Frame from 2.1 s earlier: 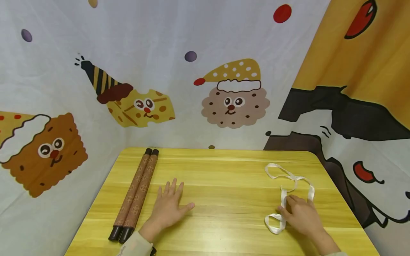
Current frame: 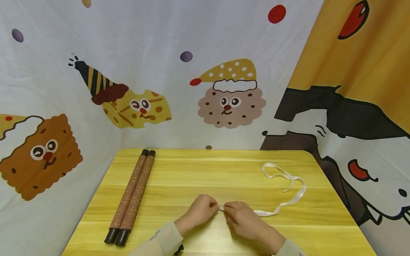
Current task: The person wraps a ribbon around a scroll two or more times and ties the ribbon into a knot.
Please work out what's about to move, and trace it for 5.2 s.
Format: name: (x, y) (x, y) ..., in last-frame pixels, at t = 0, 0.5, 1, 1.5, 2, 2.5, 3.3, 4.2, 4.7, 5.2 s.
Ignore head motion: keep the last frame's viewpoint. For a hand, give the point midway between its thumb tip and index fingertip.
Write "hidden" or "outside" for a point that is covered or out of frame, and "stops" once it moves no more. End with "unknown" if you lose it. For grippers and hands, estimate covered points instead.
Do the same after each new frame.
white satin ribbon: (291, 201) (282, 200) (276, 201) (265, 208) (262, 213) (267, 206) (263, 203) stops
left hand: (220, 209) (212, 207) (197, 205) (185, 206) (179, 204) (171, 205) (158, 203) (153, 202) (149, 179) (145, 176)
right hand: (227, 214) (232, 217) (244, 215) (254, 214) (265, 217) (280, 208) (293, 206) (300, 212) stops

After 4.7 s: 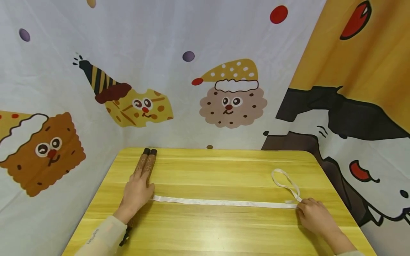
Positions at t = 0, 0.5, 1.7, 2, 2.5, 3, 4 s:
brown rolled scroll with black ends: (142, 173) (136, 190) (140, 187) (145, 185) (161, 186) (179, 189) (211, 199)
left hand: (150, 178) (147, 174) (146, 183) (150, 178) (165, 176) (181, 174) (215, 187)

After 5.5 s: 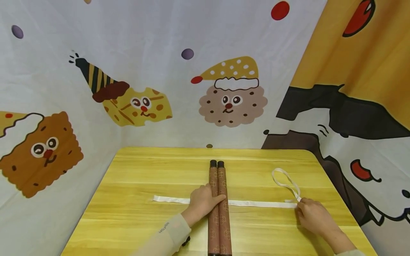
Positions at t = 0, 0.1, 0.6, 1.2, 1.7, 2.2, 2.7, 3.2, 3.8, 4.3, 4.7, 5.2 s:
white satin ribbon: (261, 204) (261, 204) (261, 204) (255, 204) (247, 201) (241, 198) (236, 199) (233, 200) stops
left hand: (219, 196) (216, 194) (199, 201) (187, 203) (173, 202) (164, 202) (159, 203) (151, 204) (143, 200) (160, 195) (179, 204) (185, 204)
right hand: (301, 214) (301, 213) (300, 213) (300, 210) (300, 209) (289, 203) (283, 207) (291, 207) (296, 206) (290, 204) (288, 207) (283, 208)

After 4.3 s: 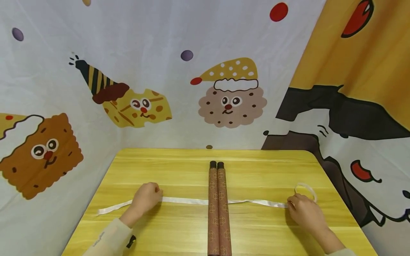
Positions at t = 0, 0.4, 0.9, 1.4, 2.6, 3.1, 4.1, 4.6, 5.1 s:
white satin ribbon: (231, 202) (231, 202) (230, 201) (230, 202) (230, 203) (230, 203) (229, 198) (225, 192) (223, 192)
left hand: (160, 196) (179, 206) (185, 205) (182, 205) (184, 190) (198, 185) (223, 188) stops
right hand: (291, 205) (289, 208) (283, 209) (282, 207) (279, 192) (267, 182) (231, 168) (217, 165) (210, 168)

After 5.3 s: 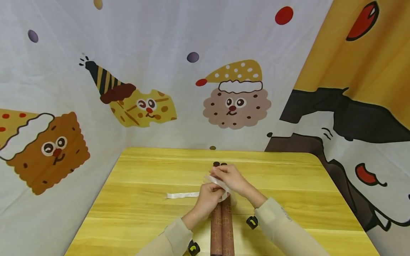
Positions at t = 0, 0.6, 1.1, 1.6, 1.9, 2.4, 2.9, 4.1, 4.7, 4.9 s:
right hand: (213, 171) (218, 183) (219, 186) (225, 188) (232, 185) (233, 183) (233, 180) (273, 184) (228, 191) (223, 190)

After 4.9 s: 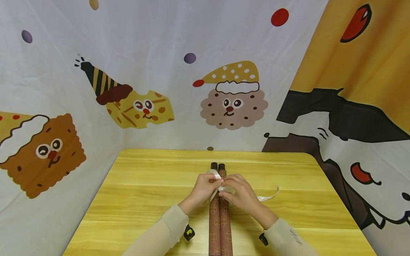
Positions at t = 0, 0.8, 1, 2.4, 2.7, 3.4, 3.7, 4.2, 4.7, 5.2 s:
white satin ribbon: (222, 189) (221, 189) (221, 187) (222, 189) (222, 189) (223, 191) (223, 190) (224, 193) (223, 194) (227, 198)
left hand: (225, 182) (224, 183) (223, 190) (226, 196) (226, 196) (227, 198) (226, 198) (223, 198) (216, 192) (207, 191)
right hand: (221, 191) (222, 188) (224, 188) (224, 191) (225, 191) (227, 194) (226, 194) (230, 199) (237, 199) (245, 200)

